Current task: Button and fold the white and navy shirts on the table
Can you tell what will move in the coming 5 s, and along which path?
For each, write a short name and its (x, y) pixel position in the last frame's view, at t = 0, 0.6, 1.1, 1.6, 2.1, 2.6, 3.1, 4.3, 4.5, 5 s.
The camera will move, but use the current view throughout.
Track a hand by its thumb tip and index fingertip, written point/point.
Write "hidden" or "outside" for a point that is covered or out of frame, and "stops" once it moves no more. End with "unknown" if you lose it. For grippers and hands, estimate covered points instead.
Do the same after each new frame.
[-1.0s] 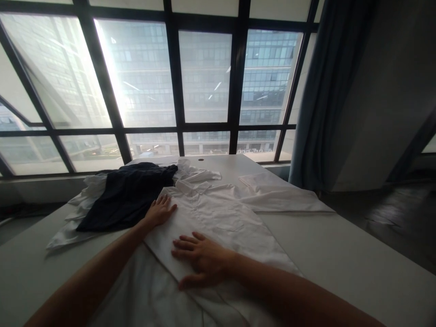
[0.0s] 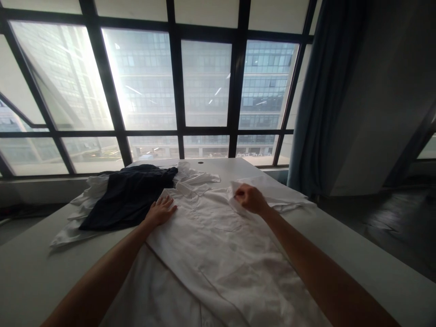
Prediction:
white long-sleeved shirt: (211, 245) (212, 250) (195, 291) (193, 286) (193, 287) (194, 288) (199, 271) (193, 242) stops
left hand: (175, 207)/(173, 200) (175, 206)/(174, 204) (175, 244)/(170, 248) (120, 321)/(149, 276) (112, 326)/(130, 289) outside/(183, 304) (173, 280)/(179, 277) (176, 240)/(177, 222) (176, 240)/(178, 223) (173, 204)/(172, 198)
right hand: (239, 195)/(239, 195) (263, 198)/(261, 194) (196, 227)/(198, 220) (230, 219)/(232, 218) (247, 217)/(241, 215) (249, 219)/(243, 219) (238, 209)/(235, 209) (209, 196)/(215, 189) (209, 196)/(215, 188) (211, 199)/(215, 194)

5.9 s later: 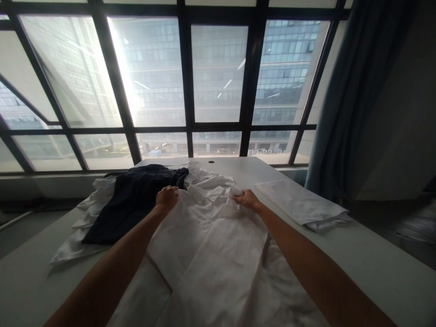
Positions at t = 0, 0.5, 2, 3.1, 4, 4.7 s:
white long-sleeved shirt: (208, 259) (204, 244) (221, 262) (228, 283) (248, 295) (243, 286)
left hand: (176, 194)/(179, 190) (172, 166)/(170, 163) outside/(228, 285) (161, 283)/(166, 266) outside/(227, 282) (217, 296)/(217, 268)
right hand: (233, 198)/(235, 198) (238, 172)/(240, 172) (232, 289)/(223, 257) (286, 255)/(301, 259) (297, 260)/(300, 251) (292, 267)/(299, 259)

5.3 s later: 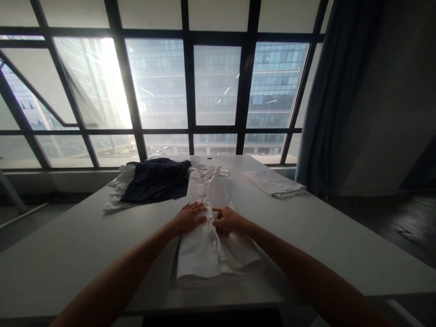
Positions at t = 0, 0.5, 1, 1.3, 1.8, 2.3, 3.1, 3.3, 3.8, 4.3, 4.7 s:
left hand: (206, 219)/(207, 209) (211, 220)/(213, 210) (216, 208)/(218, 202) (217, 212)/(220, 210) (214, 221)/(219, 210) (227, 235)/(223, 217) (209, 193)/(209, 191) (209, 193)/(209, 187) (204, 181)/(202, 178) (211, 187)/(206, 182) (212, 195)/(209, 190)
right hand: (213, 224)/(207, 214) (214, 223)/(210, 214) (233, 220)/(236, 211) (240, 222)/(241, 213) (218, 226)/(221, 210) (221, 219)/(221, 217) (216, 181)/(217, 177) (217, 180)/(220, 175) (215, 179)/(221, 175) (214, 179)/(218, 175) (211, 189)/(215, 185)

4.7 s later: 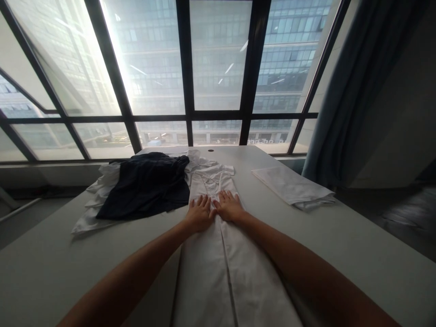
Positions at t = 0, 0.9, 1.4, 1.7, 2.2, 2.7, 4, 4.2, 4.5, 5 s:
white long-sleeved shirt: (220, 233) (220, 233) (220, 233) (220, 233) (220, 233) (220, 233) (239, 272) (227, 252) (228, 264) (234, 274)
left hand: (215, 208)/(211, 198) (224, 228)/(220, 212) (224, 247)/(222, 228) (222, 273)/(222, 247) (224, 271)/(222, 244) (227, 319)/(225, 280) (161, 221)/(164, 232) (190, 203)/(187, 214) (194, 238)/(188, 215) (200, 208)/(192, 217)
right hand: (214, 198)/(218, 191) (219, 214)/(221, 203) (221, 231)/(223, 216) (227, 238)/(226, 223) (228, 244)/(231, 225) (240, 279)/(240, 251) (310, 217)/(283, 220) (250, 204)/(249, 210) (250, 225)/(250, 212) (244, 210)/(247, 213)

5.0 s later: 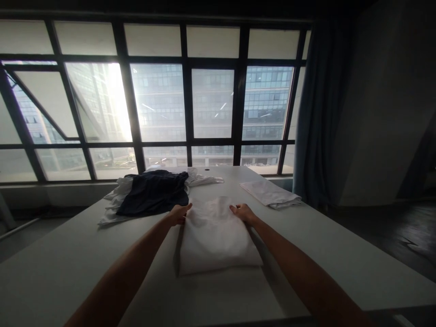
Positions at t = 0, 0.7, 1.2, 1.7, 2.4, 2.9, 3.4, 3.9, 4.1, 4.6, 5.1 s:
white long-sleeved shirt: (217, 234) (208, 228) (208, 228) (208, 228) (208, 228) (207, 233) (205, 231) (202, 228) (203, 230) (206, 229) (208, 233)
left hand: (196, 203)/(191, 211) (202, 207)/(197, 199) (205, 213)/(200, 205) (207, 226)/(206, 219) (201, 229)/(202, 220) (202, 236)/(206, 223) (215, 239)/(214, 224) (200, 236)/(205, 225) (210, 240)/(211, 226) (204, 235)/(205, 222) (186, 221)/(185, 213)
right hand: (230, 206)/(233, 211) (216, 205)/(219, 198) (211, 209)/(216, 202) (207, 222)/(208, 214) (202, 235)/(203, 223) (209, 224)/(210, 219) (212, 218)/(212, 209) (219, 217)/(227, 211) (211, 214)/(215, 206) (221, 205)/(227, 199) (223, 214)/(223, 205)

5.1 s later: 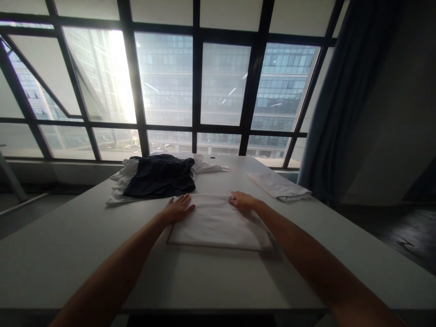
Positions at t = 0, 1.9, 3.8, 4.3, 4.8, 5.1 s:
white long-sleeved shirt: (217, 221) (275, 182) (278, 178) stops
navy shirt: (161, 176) (164, 171) (204, 219) (207, 214) stops
left hand: (194, 207)/(192, 199) (186, 188)/(184, 186) (168, 174)/(164, 176) (167, 178)/(162, 179) (153, 177)/(149, 179) (179, 178)/(177, 179)
right hand: (231, 203)/(231, 194) (285, 181)/(287, 178) (229, 189)/(230, 185) (248, 172)/(252, 180) (253, 183)/(253, 180) (238, 183)/(241, 182)

